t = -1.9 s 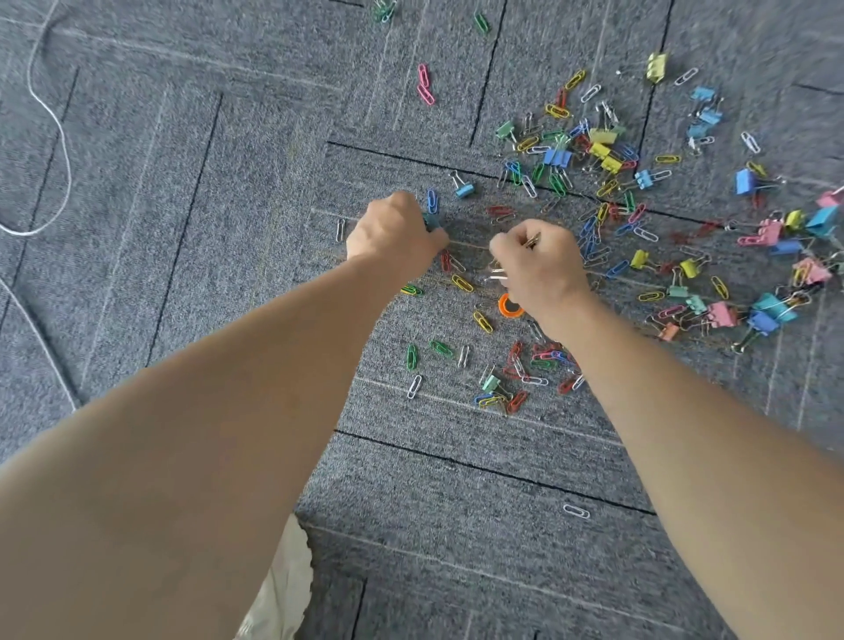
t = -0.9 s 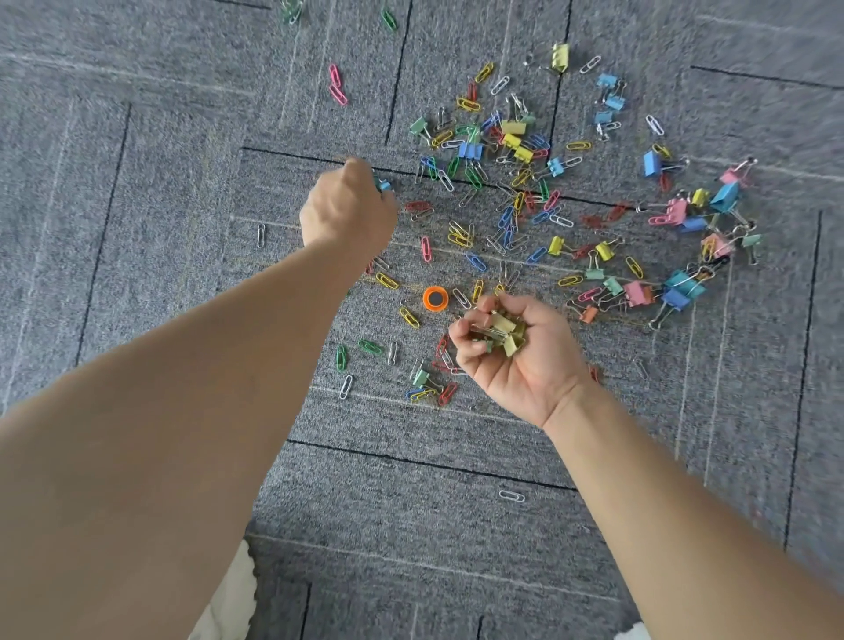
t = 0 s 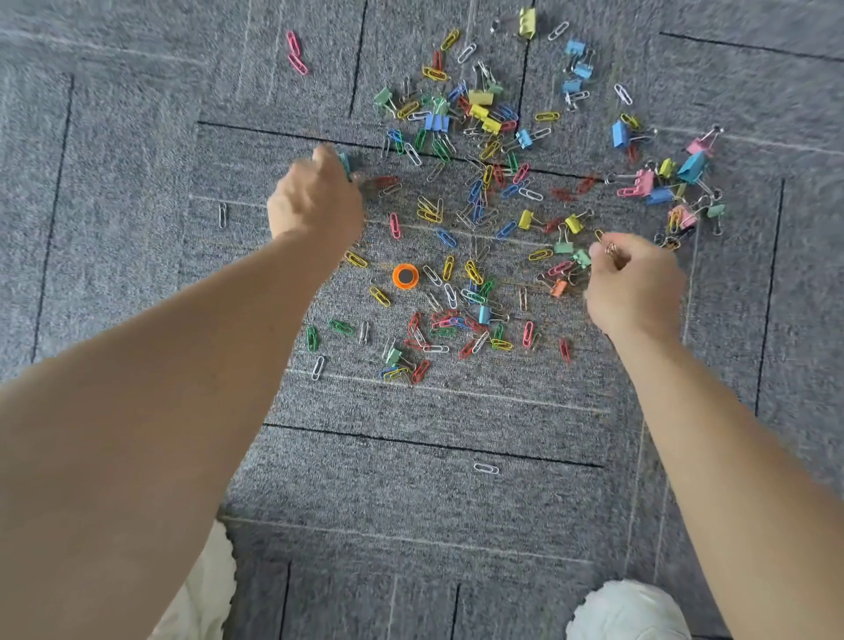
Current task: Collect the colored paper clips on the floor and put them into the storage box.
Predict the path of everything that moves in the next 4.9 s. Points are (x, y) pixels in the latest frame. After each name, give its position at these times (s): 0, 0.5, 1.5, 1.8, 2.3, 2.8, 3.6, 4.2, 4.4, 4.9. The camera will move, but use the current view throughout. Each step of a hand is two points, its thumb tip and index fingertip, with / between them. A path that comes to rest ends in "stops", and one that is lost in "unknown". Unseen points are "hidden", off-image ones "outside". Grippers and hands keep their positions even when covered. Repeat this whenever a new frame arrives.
bunch of mostly yellow binder clips: (612, 249) (597, 267) (562, 311) (547, 308) (537, 308) (533, 313) (571, 299) (517, 308) (516, 310) (498, 333)
bunch of mixed binder clips: hidden hidden (399, 297) (405, 317) (412, 331) (397, 338) (391, 354) (384, 345) (382, 342) (376, 334)
small light blue binder clip: (344, 162) (364, 188) (394, 271) hidden hidden hidden hidden hidden hidden hidden
pink binder clip: (596, 270) (588, 275) hidden hidden (550, 309) (543, 328) (572, 342) hidden hidden hidden
left hand: (341, 175)/(318, 162) (359, 198)/(341, 202) (431, 306)/(424, 286) (425, 319)/(437, 303) (430, 297)/(461, 301) (408, 296)/(418, 319) (411, 312)/(411, 345) (408, 356)/(400, 335) (401, 355)/(391, 350) (398, 340)/(396, 330)
right hand: (594, 244)/(599, 236) (584, 278)/(592, 273) (552, 300)/(537, 274) (533, 290)/(520, 280) (537, 282)/(530, 288) (530, 295)/(516, 284) (556, 262)/(547, 254) (491, 312)/(504, 304) (496, 314)/(502, 320) (487, 311)/(485, 313)

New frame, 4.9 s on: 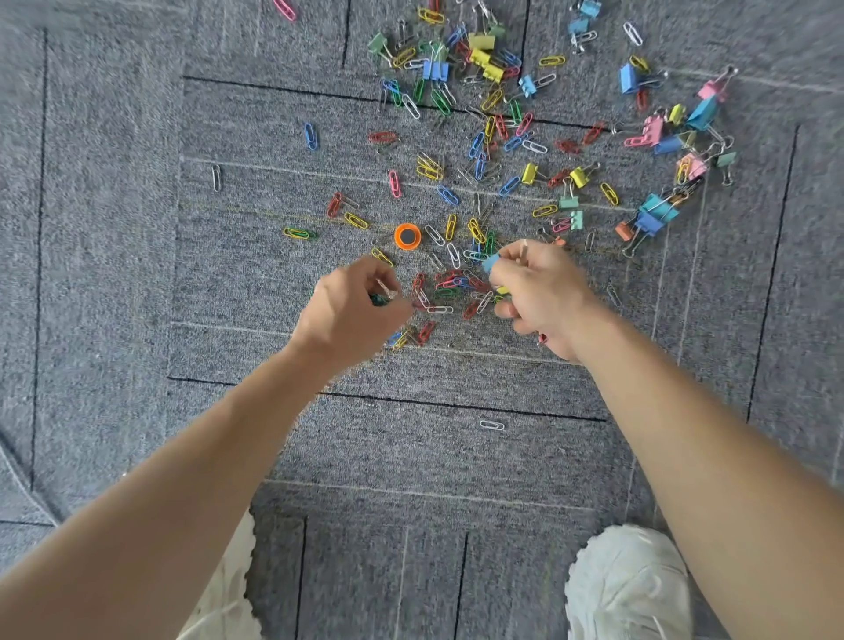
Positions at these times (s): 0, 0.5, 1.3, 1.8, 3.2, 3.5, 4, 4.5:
bunch of mixed binder clips: (380, 296) (328, 178) hidden hidden hidden hidden hidden hidden
left hand: (403, 301)/(400, 291) (372, 203)/(373, 221) unknown
right hand: (491, 269)/(489, 272) (423, 182)/(423, 217) unknown

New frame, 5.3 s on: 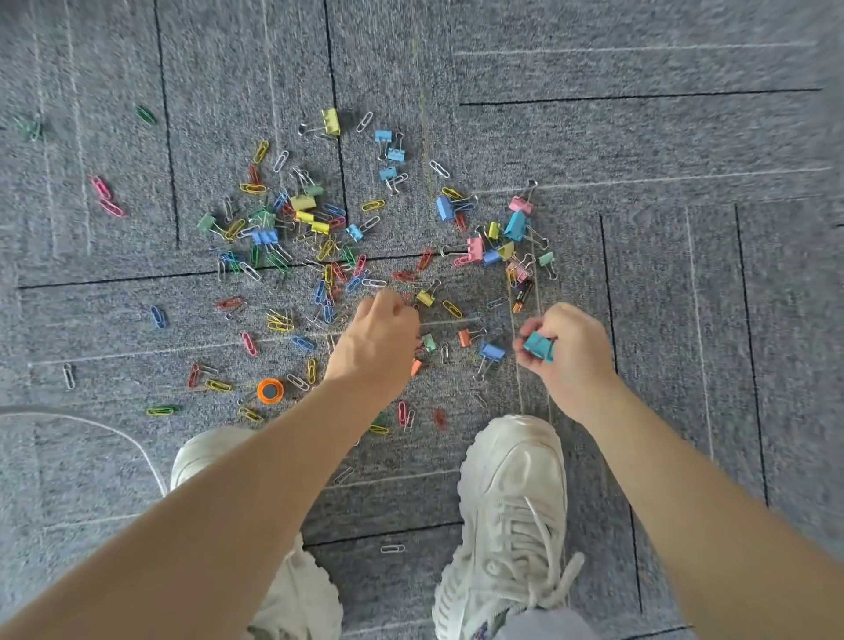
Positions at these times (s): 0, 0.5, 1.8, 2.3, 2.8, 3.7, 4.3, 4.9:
large teal binder clip: (539, 347) hidden (542, 324) (563, 299) (566, 309) (573, 325) (578, 307) hidden
blue binder clip: (492, 352) hidden hidden hidden hidden hidden (584, 287) hidden
pale yellow binder clip: (506, 251) (506, 251) (506, 251) (506, 251) (506, 251) (560, 243) (608, 273) (594, 287)
left hand: (406, 332)/(406, 330) (410, 324)/(419, 329) (435, 301)/(417, 288) (435, 305)/(433, 286) (472, 223)/(462, 236) (454, 273)/(465, 256) (450, 276)/(454, 292) (484, 249)/(472, 263)
right hand: (539, 336)/(535, 331) (483, 341)/(503, 352) (526, 282)/(535, 280) (575, 250)/(561, 262) (528, 244)/(542, 254) (556, 276)/(532, 259) (605, 243)/(588, 269) (572, 253)/(563, 266)

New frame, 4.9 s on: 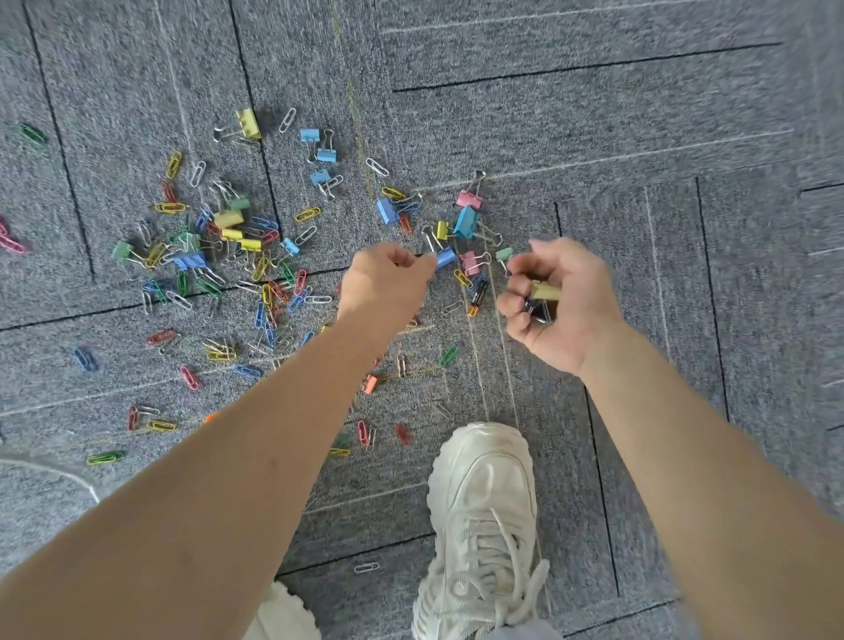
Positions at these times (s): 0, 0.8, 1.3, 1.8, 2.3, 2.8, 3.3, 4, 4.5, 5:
pale yellow binder clip: (545, 292) (549, 292) (552, 292) (568, 282) hidden hidden hidden hidden hidden hidden
blue binder clip: (444, 259) (413, 278) (392, 291) hidden hidden hidden hidden hidden hidden hidden
pink binder clip: (471, 263) (473, 253) (539, 257) (551, 258) (532, 271) (516, 283) (508, 253) (513, 267) hidden hidden
large teal binder clip: (466, 222) (466, 222) (466, 222) (466, 222) (466, 222) (466, 222) (466, 222) (539, 222) (482, 173) (473, 164)
pink binder clip: (468, 199) (468, 199) (468, 199) (468, 199) (468, 199) (468, 199) (468, 199) (468, 199) (466, 190) (450, 206)
left hand: (431, 254)/(421, 270) (406, 254)/(404, 275) (407, 294)/(416, 288) (420, 228)/(422, 276) (411, 211)/(378, 191) (380, 223)/(370, 206) (396, 235)/(403, 215) (464, 240)/(453, 210) (425, 244)/(404, 255) (373, 252)/(376, 251)
right hand: (520, 255)/(511, 271) (464, 255)/(492, 255) (534, 255)/(538, 258) (556, 210)/(549, 235) (486, 256)/(510, 263) (504, 261)/(494, 251) (502, 210)/(490, 221) (511, 236)/(508, 227) (467, 182)/(488, 181) (445, 172)/(486, 196)

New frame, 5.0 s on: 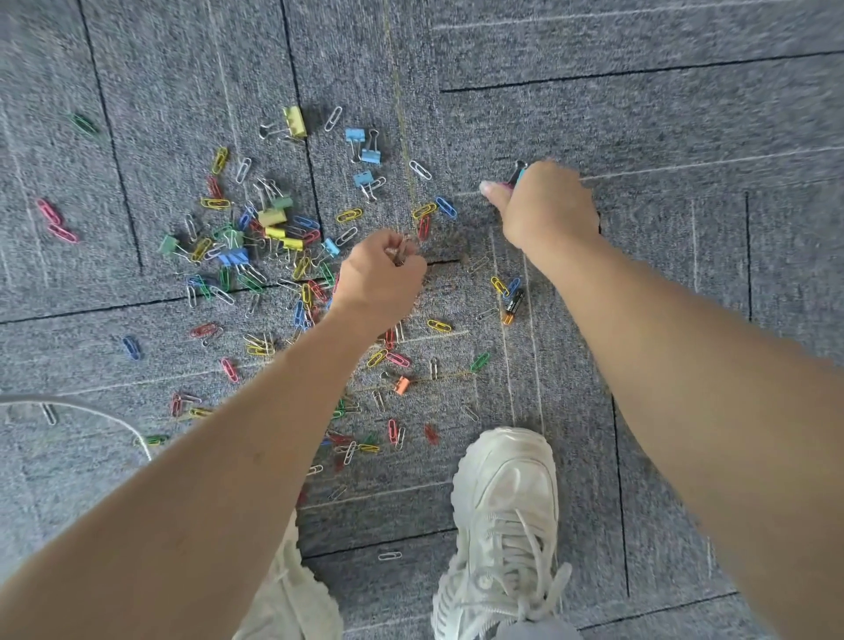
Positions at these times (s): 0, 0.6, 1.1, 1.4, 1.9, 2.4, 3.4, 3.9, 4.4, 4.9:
large teal binder clip: hidden (502, 285) (471, 352) (466, 343) hidden hidden hidden hidden hidden hidden
pink binder clip: hidden (480, 268) (455, 332) (441, 329) hidden hidden hidden hidden hidden hidden
large teal binder clip: (518, 172) (495, 241) (473, 304) (445, 329) hidden hidden hidden hidden hidden hidden
pink binder clip: (493, 214) (472, 237) (454, 302) (434, 299) hidden hidden hidden hidden hidden hidden
left hand: (413, 257)/(416, 255) (412, 292)/(410, 305) (393, 388)/(393, 361) (395, 392)/(388, 377) unknown
right hand: (489, 178)/(530, 205) (475, 216)/(460, 243) (451, 301)/(438, 307) (432, 289)/(427, 313) unknown

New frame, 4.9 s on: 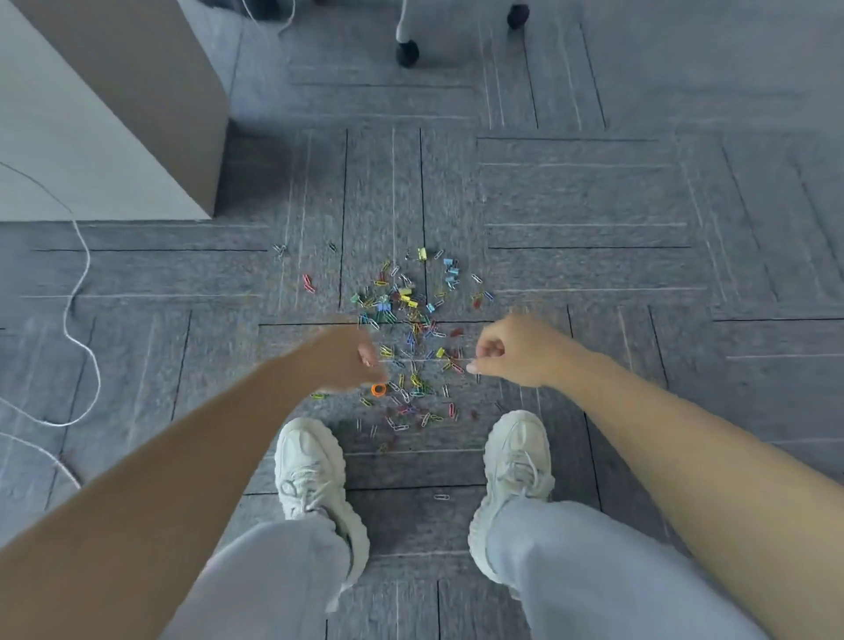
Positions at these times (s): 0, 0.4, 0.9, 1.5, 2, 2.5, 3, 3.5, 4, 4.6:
left hand: (387, 374)/(375, 370) (398, 352)/(396, 347) (384, 310)/(375, 291) (370, 310)/(370, 300) (356, 295)/(354, 296) (358, 294)/(358, 294) (392, 300)/(381, 291) (391, 298)/(386, 290) (395, 304)/(393, 301) (411, 298)/(395, 296)
right hand: (466, 368)/(482, 366) (451, 351)/(458, 350) (439, 349)/(447, 352) (436, 320)/(435, 310) (408, 306)/(418, 304) (429, 311)/(429, 298) (422, 306)/(435, 312) (424, 306)/(434, 312) (424, 311)/(432, 312) (452, 301)/(452, 292)

